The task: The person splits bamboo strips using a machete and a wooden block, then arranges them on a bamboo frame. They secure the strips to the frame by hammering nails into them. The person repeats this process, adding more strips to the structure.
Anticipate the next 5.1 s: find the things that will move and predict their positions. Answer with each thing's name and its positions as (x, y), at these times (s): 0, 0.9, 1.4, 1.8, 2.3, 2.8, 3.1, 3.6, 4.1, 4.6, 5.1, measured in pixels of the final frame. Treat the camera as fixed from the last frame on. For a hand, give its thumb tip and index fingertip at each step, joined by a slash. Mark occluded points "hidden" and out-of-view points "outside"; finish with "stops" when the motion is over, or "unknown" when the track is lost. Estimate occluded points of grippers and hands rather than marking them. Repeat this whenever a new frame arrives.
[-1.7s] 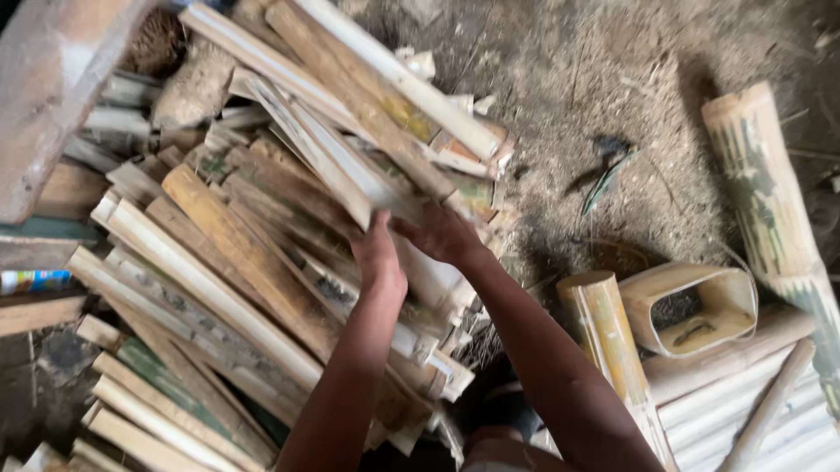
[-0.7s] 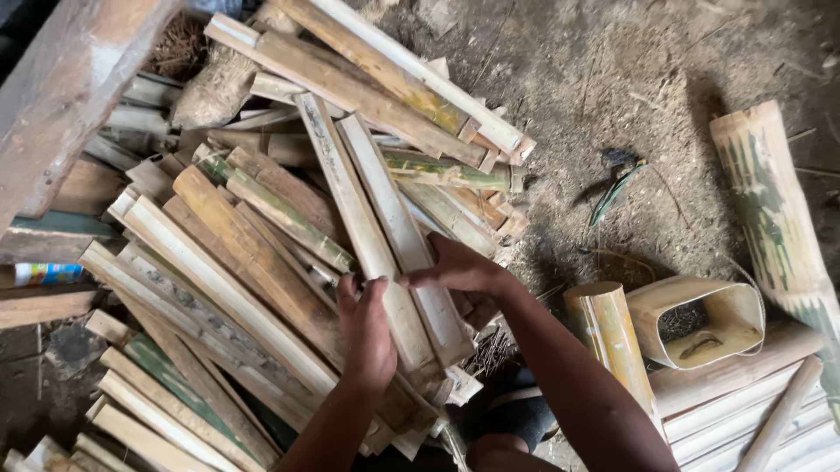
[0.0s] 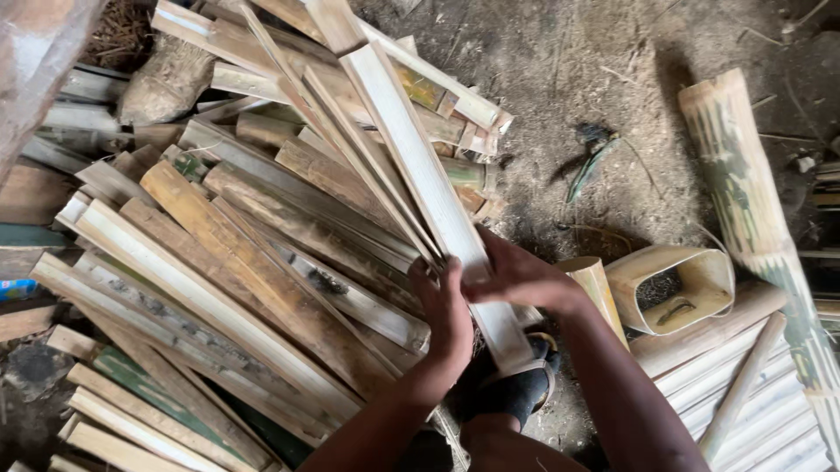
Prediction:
bundle of split bamboo slats: (381, 184) (178, 250) (214, 262) (557, 255) outside outside outside outside stops
bunch of wide tan bamboo slats: (256, 275) (248, 238) (322, 245) (639, 297) outside outside outside hidden hidden hidden hidden
left hand: (453, 262)/(434, 255) (284, 295)/(223, 311) (321, 327)/(292, 308) (559, 314)/(524, 275) outside outside outside outside outside outside outside
right hand: (458, 301)/(460, 228) (318, 325)/(346, 249) (391, 324)/(395, 262) (595, 362)/(602, 325) outside outside outside outside outside outside outside

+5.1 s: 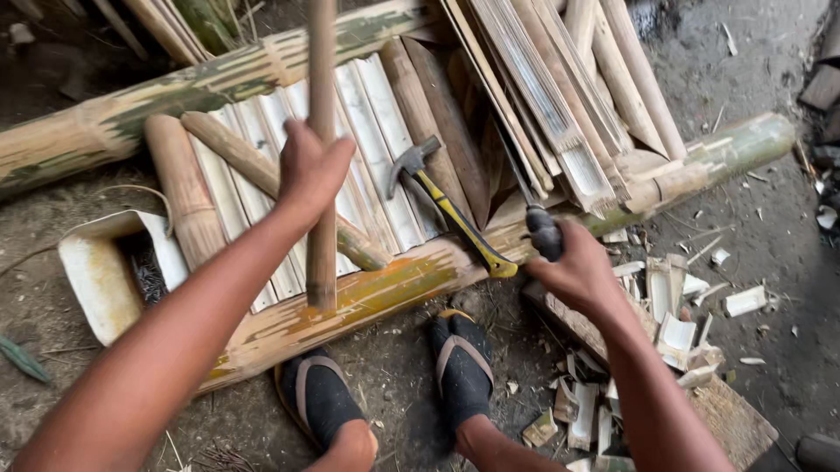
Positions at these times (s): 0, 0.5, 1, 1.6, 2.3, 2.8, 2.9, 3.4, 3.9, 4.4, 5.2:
tan bamboo strip: (322, 151) (351, 152) (352, 202) (515, 363) (512, 366) (501, 366) (502, 364) (489, 365) (469, 308) (350, 245) (332, 218)
machete with wrapped handle: (528, 190) (488, 197) (498, 228) (663, 329) (721, 334) (687, 329) (647, 324) (646, 329) (609, 274) (405, 185) (381, 197)
left hand: (346, 147)/(314, 134) (389, 174)/(379, 184) (362, 159)/(336, 177) (524, 375)/(509, 357) (520, 371)/(511, 363) (512, 372)/(502, 362) (514, 368)/(503, 359) (502, 372)/(493, 356) (495, 290)/(474, 288) (350, 199)/(316, 211) (314, 175)/(267, 170)
right hand: (536, 273)/(550, 240) (491, 276)/(497, 257) (492, 319)/(501, 281) (612, 375)/(638, 370) (629, 380)/(647, 385) (613, 373)/(633, 374) (597, 377)/(617, 376) (607, 382)/(624, 380) (573, 348)/(598, 337) (451, 225)/(451, 211) (407, 258)/(425, 244)

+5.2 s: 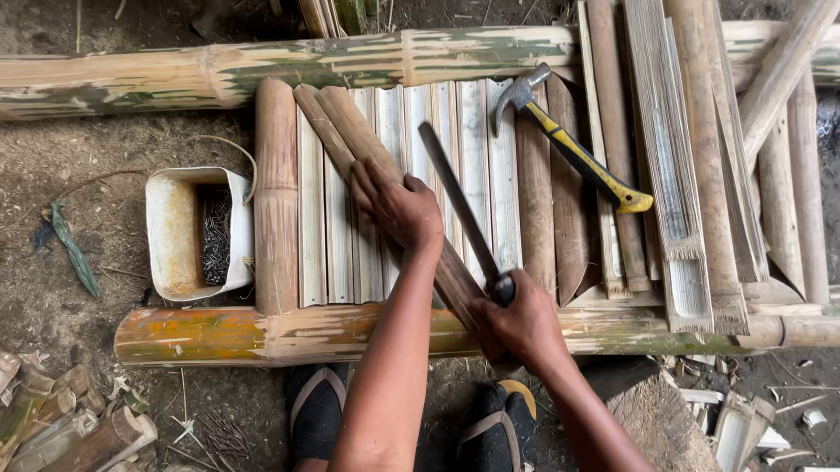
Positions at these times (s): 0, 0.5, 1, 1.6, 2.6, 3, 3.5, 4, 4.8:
tan bamboo strip: (413, 229) (430, 221) (424, 215) (412, 210) (412, 208) (436, 204) (535, 396) (579, 425) (578, 435)
machete with wrapped handle: (472, 229) (486, 229) (552, 220) (556, 301) (680, 290) (702, 288) (722, 438) stops
left hand: (409, 177)/(366, 158) (407, 165)/(369, 140) (414, 170)/(367, 142) (409, 174)/(357, 140) (411, 172)/(361, 134) (453, 265)/(464, 236) (607, 428)/(600, 395) (600, 446)/(589, 423) (604, 451)/(589, 432)
right hand: (476, 299)/(498, 289) (492, 299)/(515, 279) (553, 285)/(564, 271) (595, 311)/(601, 301) (706, 305)/(707, 295) (674, 392)/(698, 359) outside outside outside

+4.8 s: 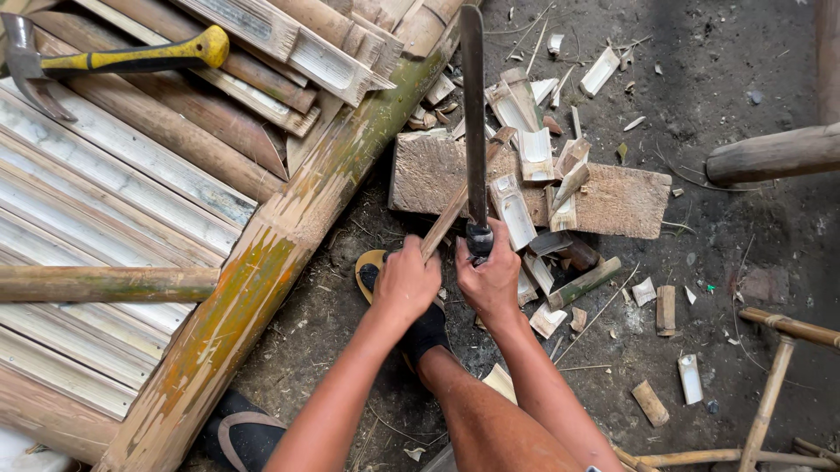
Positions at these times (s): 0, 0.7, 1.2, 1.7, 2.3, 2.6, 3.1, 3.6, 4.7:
tan bamboo strip: (413, 262) (435, 263) (459, 247) (420, 260) (264, 273) (67, 268) (53, 285) (56, 285) (115, 248)
machete with wrapped handle: (475, 151) (537, 139) (578, 137) (463, 160) (469, 132) (427, 125) stops
yellow and black claw hammer: (115, 60) (115, 60) (115, 60) (115, 60) (115, 60) (115, 60) (115, 60) (115, 60) outside
left hand: (434, 252)/(422, 249) (428, 272)/(423, 259) (436, 270)/(427, 256) (427, 266)/(418, 260) (349, 237)/(332, 201) (194, 268)/(186, 227) (12, 421)/(12, 399) (77, 444)/(78, 438) outside
right hand: (461, 240)/(480, 221) (489, 254)/(509, 245) (492, 256)/(519, 248) (460, 244)/(476, 229) (449, 192)/(465, 144) (213, 264)/(168, 224) (199, 291)/(156, 258) (163, 288)/(144, 248) (41, 264)/(54, 249)

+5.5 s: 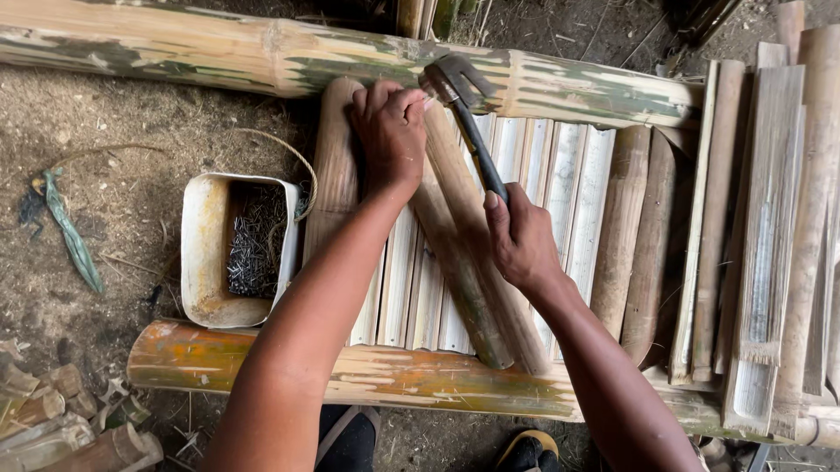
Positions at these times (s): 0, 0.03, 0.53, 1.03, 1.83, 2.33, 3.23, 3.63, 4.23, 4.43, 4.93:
tan bamboo strip: (482, 236) (480, 237) (480, 236) (477, 230) (472, 235) (476, 229) (454, 235) (454, 235) (454, 235) (456, 235) (446, 214)
yellow and black claw hammer: (486, 164) (485, 161) (483, 157) (498, 148) (480, 148) (508, 136) (401, 208) (366, 269) (531, 399) (535, 406) (556, 412)
left hand: (422, 101)/(421, 98) (423, 101)/(421, 98) (417, 98)/(419, 95) (461, 176)/(437, 134) (457, 179)/(436, 133) (460, 182)/(438, 135) (243, 194)/(244, 183) (261, 206)/(255, 209) (476, 298)/(483, 292) (492, 321)/(495, 321) (501, 331)/(497, 331)
right hand: (489, 195)/(498, 214) (489, 196)/(498, 214) (490, 185)/(499, 206) (513, 182)/(498, 205) (495, 180)/(510, 188) (510, 181)/(518, 188) (429, 240)/(431, 267) (395, 303)/(407, 329) (539, 448)/(553, 453) (546, 448)/(550, 462) (563, 462)/outside

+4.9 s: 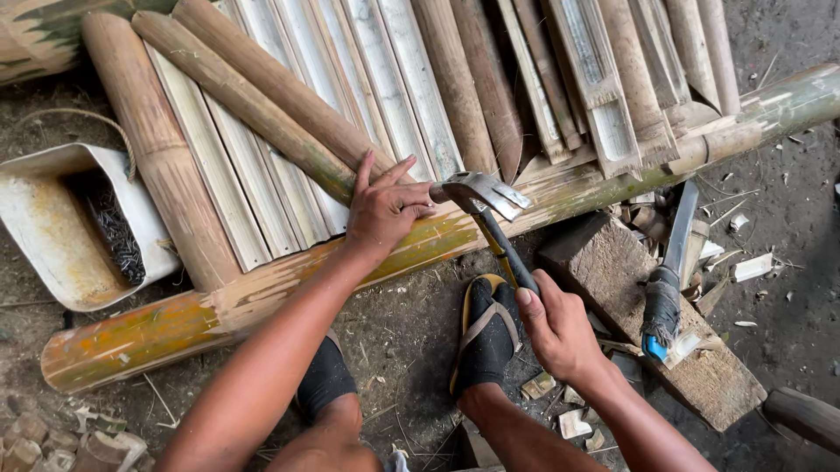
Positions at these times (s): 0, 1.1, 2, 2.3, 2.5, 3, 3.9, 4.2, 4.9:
tan bamboo strip: (295, 98) (303, 98) (297, 101) (323, 77) stops
yellow and black claw hammer: (505, 252) (489, 234) (487, 253) (435, 225) (318, 180) (276, 187) (262, 168) stops
dark mottled bamboo strip: hidden hidden hidden hidden hidden outside (396, 88) (373, 82) (384, 85)
left hand: (434, 206)/(431, 208) (402, 187)/(412, 177) (406, 189)/(408, 175) (297, 128)/(302, 116) (211, 118)/(198, 94) (270, 155)/(256, 106) (385, 90)/(376, 122) (363, 79)/(347, 115) (417, 57)/(359, 59)
right hand: (520, 288)/(528, 304) (514, 262)/(531, 275) (504, 273)/(510, 284) (455, 265)/(462, 245) (357, 249)/(355, 211) (550, 101)/(570, 92) (494, 149)/(485, 134) (470, 147)/(468, 141) (458, 211)/(458, 193)

